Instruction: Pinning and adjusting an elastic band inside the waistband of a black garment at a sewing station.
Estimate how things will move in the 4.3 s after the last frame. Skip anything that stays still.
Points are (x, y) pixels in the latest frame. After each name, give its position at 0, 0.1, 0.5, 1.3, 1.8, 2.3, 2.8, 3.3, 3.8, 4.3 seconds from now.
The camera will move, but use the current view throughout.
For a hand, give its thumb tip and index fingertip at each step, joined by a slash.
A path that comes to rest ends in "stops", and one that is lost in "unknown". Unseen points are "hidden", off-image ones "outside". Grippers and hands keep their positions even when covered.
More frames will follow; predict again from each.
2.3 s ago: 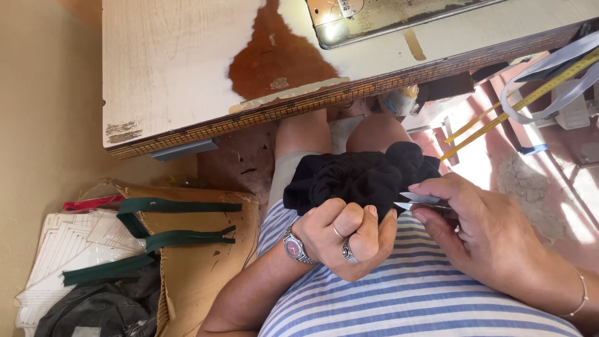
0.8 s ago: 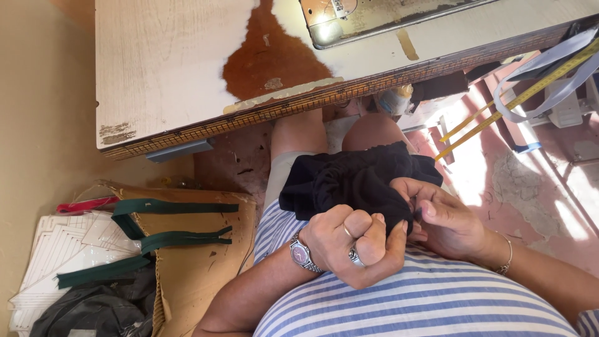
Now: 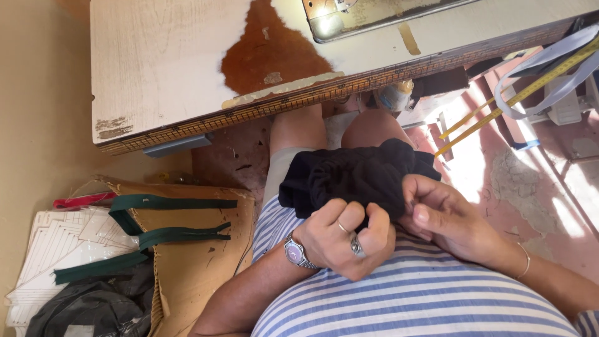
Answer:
black garment: (359, 178) (360, 177) (359, 174) (351, 174) (357, 173) (351, 171) (384, 168) (359, 164) (357, 164) (371, 167)
metal thread snips: (520, 198) (526, 196) (566, 190) (434, 200) (427, 244) (403, 214) (502, 157) (422, 191) (427, 204) (418, 199)
left hand: (381, 222)/(382, 225) (380, 224)/(383, 229) (362, 212)/(363, 213) (350, 213)/(368, 220) (362, 216)/(365, 227) (326, 196)/(345, 207) (324, 188)/(345, 167) (369, 172)/(383, 152) (384, 187)/(385, 178) (365, 178)/(365, 175)
right hand: (418, 209)/(414, 212) (422, 214)/(417, 217) (416, 190)/(414, 195) (391, 213)/(402, 207) (393, 235)/(390, 236) (379, 207)/(380, 178) (469, 135)/(469, 138) (391, 184)/(388, 190) (401, 188)/(406, 214) (391, 191)/(397, 201)

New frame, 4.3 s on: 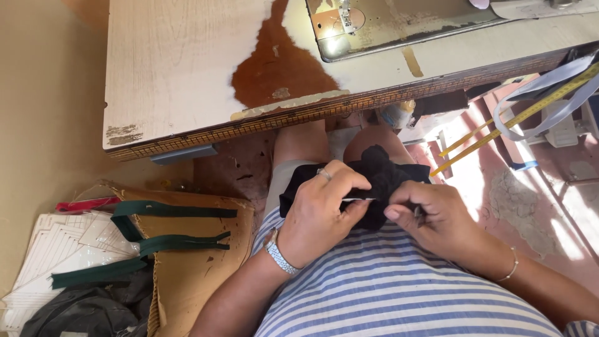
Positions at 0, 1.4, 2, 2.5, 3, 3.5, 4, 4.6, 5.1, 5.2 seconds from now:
black garment: (373, 180) (368, 184) (369, 181) (352, 173) (369, 178) (356, 188) (379, 176) (351, 186) stops
metal thread snips: (417, 213) (415, 159) (407, 214) (400, 197) (413, 209) (406, 194) (455, 197) (440, 207) (446, 229) (424, 234)
left hand: (367, 190)/(367, 187) (347, 192)/(362, 198) (344, 177)/(354, 174) (363, 191)/(364, 189) (352, 183)/(358, 177) (331, 198)/(354, 175) (360, 181)/(364, 183) (389, 216)/(384, 218) (396, 212)/(374, 227) (388, 217)/(377, 226)
right hand: (391, 204)/(397, 214) (432, 158)/(418, 150) (380, 203)/(390, 218) (368, 193)/(377, 196) (379, 210)/(386, 209) (381, 217)/(373, 198) (418, 188)/(451, 177) (420, 235)/(424, 196) (409, 209)/(406, 194) (403, 207)/(396, 196)

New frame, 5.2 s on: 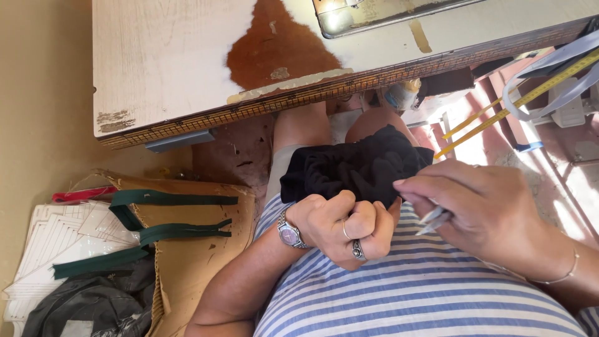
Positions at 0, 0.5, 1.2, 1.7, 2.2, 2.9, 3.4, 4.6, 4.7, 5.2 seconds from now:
black garment: (358, 168) (356, 169) (357, 167) (359, 171) (354, 168) (353, 168) (348, 162) (367, 150) (367, 153) (372, 158)
metal thread snips: (433, 220) (492, 169) (441, 228) (446, 144) (422, 218) (480, 176) (436, 161) (430, 181) (423, 187) (411, 197)
left hand: (395, 204)/(384, 213) (396, 198)/(376, 214) (384, 210)/(389, 214) (374, 212)/(368, 217) (386, 205)/(370, 217) (379, 211)/(379, 213) (360, 199)/(366, 200) (390, 178)/(390, 167) (377, 170)/(380, 169) (366, 168)/(367, 177)
right hand: (411, 192)/(403, 181) (461, 155)/(454, 154) (402, 201)/(403, 204) (430, 143)/(434, 143) (395, 190)/(387, 185) (431, 177)/(421, 182) (411, 160)/(412, 147) (402, 172)/(400, 187) (397, 182)/(398, 197) (383, 199)/(388, 203)

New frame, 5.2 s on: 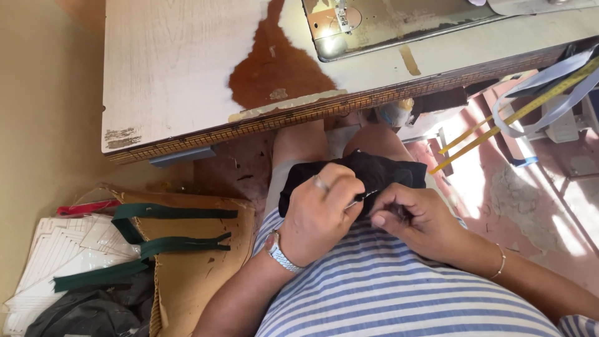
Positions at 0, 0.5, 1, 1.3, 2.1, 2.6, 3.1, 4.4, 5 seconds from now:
black garment: (365, 176) (343, 175) (355, 179) (350, 178) (348, 178) (358, 186) (350, 175) (357, 187) (346, 185)
metal thread snips: (403, 213) (411, 206) (429, 186) (415, 204) (435, 207) (419, 163) (382, 203) (410, 194) (411, 210)
left hand: (359, 186)/(360, 195) (360, 192)/(358, 209) (345, 196)/(351, 214) (345, 197)/(351, 213) (344, 196)/(353, 211) (325, 196)/(336, 201) (363, 193)/(361, 188) (351, 225)/(350, 172) (349, 219)/(365, 224)
right hand: (377, 216)/(382, 219) (374, 202)/(372, 198) (410, 211)/(418, 180) (386, 205)/(394, 190) (394, 204)/(407, 205) (410, 163)/(414, 151) (361, 210)/(363, 202) (382, 208)/(378, 199) (419, 206)/(407, 197)

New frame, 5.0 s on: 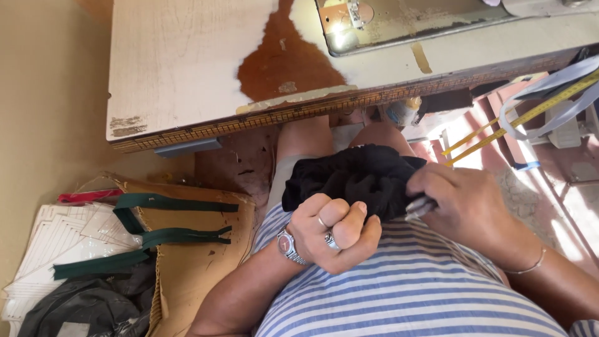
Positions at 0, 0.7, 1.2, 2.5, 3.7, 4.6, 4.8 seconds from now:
metal thread snips: (419, 207) (420, 192) (408, 238) (455, 182) (444, 179) (441, 156) (452, 169)
left hand: (359, 213)/(375, 219) (385, 219)/(389, 222) (377, 216)/(385, 222) (367, 220)/(385, 224) (363, 207)/(381, 209) (362, 215)/(363, 224) (361, 216)/(365, 224)
right hand: (427, 203)/(415, 194) (415, 209)/(414, 183) (415, 204)/(400, 202) (424, 201)/(418, 178) (405, 202)/(403, 180) (414, 150)/(419, 156) (424, 179)/(414, 173)

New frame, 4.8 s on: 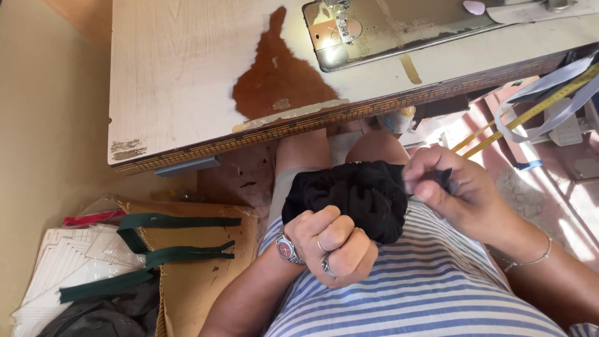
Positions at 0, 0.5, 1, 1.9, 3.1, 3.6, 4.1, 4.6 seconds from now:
metal thread snips: (443, 180) (437, 241) (419, 258) (428, 188) (446, 186) (411, 208) (401, 209) hidden
left hand: (356, 230)/(360, 239) (364, 236)/(373, 243) (384, 240)/(379, 244) (354, 213)/(368, 216) (350, 220)/(360, 221) (355, 218)/(370, 224) (361, 222)/(376, 227) (366, 222)/(376, 228)
right hand: (416, 190)/(407, 184) (399, 235)/(405, 228) (418, 228)/(402, 236) (386, 206)/(397, 199) (417, 196)/(423, 182) (414, 218)/(402, 208) (400, 214)/(396, 206) (440, 198)/(433, 203)

